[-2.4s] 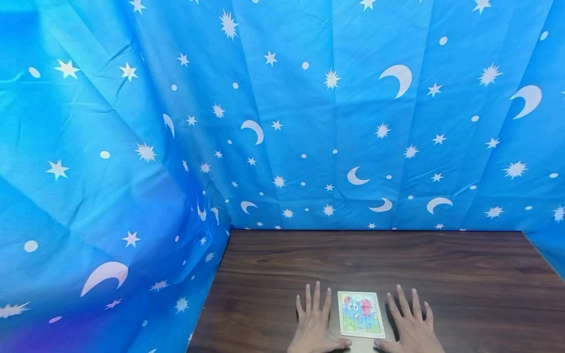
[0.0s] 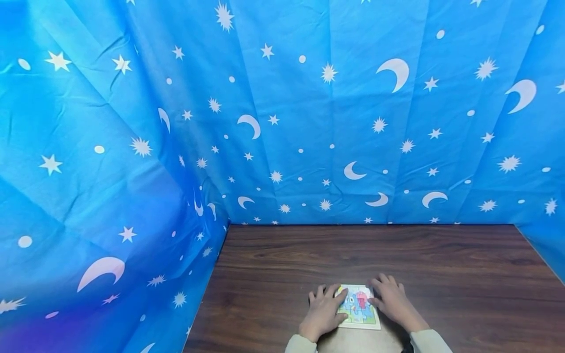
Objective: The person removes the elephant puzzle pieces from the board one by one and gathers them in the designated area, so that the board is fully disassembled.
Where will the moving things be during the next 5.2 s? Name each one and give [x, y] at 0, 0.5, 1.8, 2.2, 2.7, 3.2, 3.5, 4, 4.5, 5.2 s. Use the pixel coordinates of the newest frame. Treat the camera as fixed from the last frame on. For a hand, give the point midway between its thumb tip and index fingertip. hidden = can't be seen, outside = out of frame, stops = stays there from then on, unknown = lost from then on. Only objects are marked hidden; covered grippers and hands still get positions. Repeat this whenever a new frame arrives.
white and red corner puzzle piece: [365, 293] [365, 293] [411, 291] [427, 295] stops
right hand: [370, 293] [370, 291] [418, 289] [434, 293] [423, 288] [387, 289] [371, 291] [363, 293] stops

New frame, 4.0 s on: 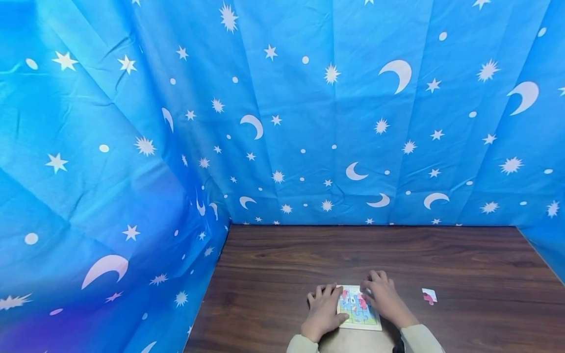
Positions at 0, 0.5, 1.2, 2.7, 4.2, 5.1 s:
pale blue and pink edge puzzle piece: [356, 293] [356, 293] [356, 292] [385, 289] hidden [403, 291]
right hand: [364, 294] [364, 293] [363, 293] [395, 290] [381, 290] [351, 296]

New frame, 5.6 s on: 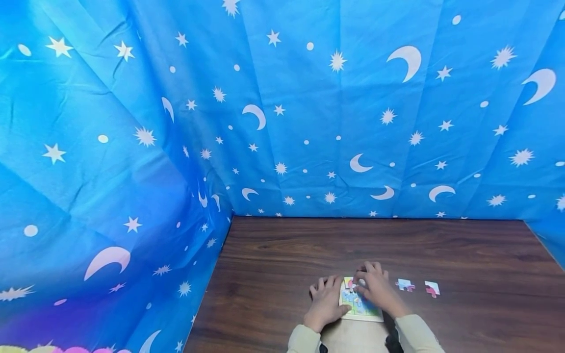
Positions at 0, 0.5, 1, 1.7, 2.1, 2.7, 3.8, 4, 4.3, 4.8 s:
yellow and pink corner puzzle piece: [350, 284] [367, 280] [383, 283] stops
red and blue edge puzzle piece: [369, 297] [369, 297] [369, 297] [369, 297] [369, 297] [369, 297] [369, 295] [370, 293] [377, 291] [403, 294]
left hand: [350, 291] [352, 293] [350, 291] [349, 290] [353, 292] [358, 298] [366, 300] [365, 300] [363, 300] [354, 297]
right hand: [358, 286] [375, 283] [389, 286] [383, 293] [376, 297] [377, 297] [377, 290] [378, 288] [386, 286] [413, 290]

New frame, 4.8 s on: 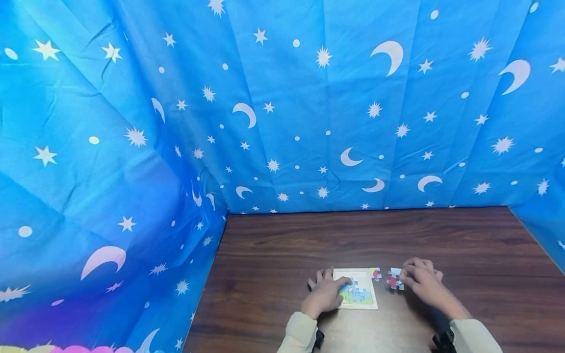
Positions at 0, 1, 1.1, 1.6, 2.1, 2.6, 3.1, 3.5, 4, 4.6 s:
red and blue edge puzzle piece: [395, 282] [427, 294] stops
blue elephant face center puzzle piece: [354, 287] [354, 287] [354, 287] [354, 287] [354, 287] [354, 287] [354, 287] [354, 286] [372, 287] [397, 292]
right hand: [404, 278] [434, 287] [434, 287] [412, 282] [378, 283] [361, 288] [361, 291] [362, 291] [380, 291] [403, 294]

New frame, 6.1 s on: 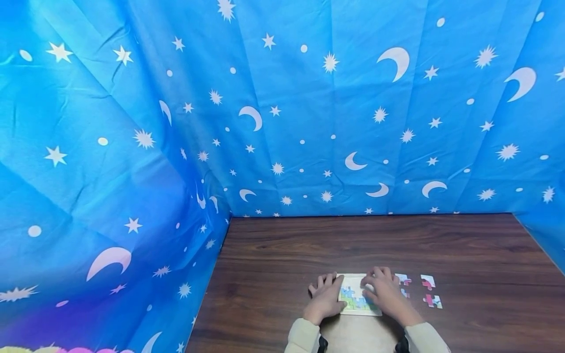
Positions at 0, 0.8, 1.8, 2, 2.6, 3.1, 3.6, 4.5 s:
blue elephant trunk edge puzzle piece: [348, 292] [348, 292] [366, 290] [374, 291] [385, 295] stops
right hand: [366, 289] [356, 292] [375, 290] [383, 292] [393, 296] [383, 296] [377, 304] [375, 304]

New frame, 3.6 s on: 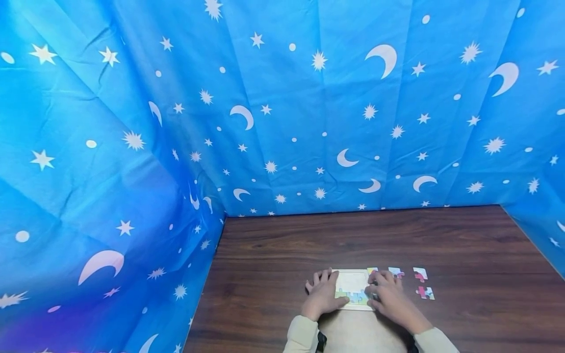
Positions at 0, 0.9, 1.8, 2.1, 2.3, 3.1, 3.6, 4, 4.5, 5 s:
green and blue corner puzzle piece: [365, 299] [364, 297] [386, 294] [399, 299] [409, 304] [427, 312] stops
right hand: [370, 298] [369, 298] [392, 296] [404, 301] [415, 305] [430, 309] [404, 299] [375, 293] [359, 297] [358, 297]

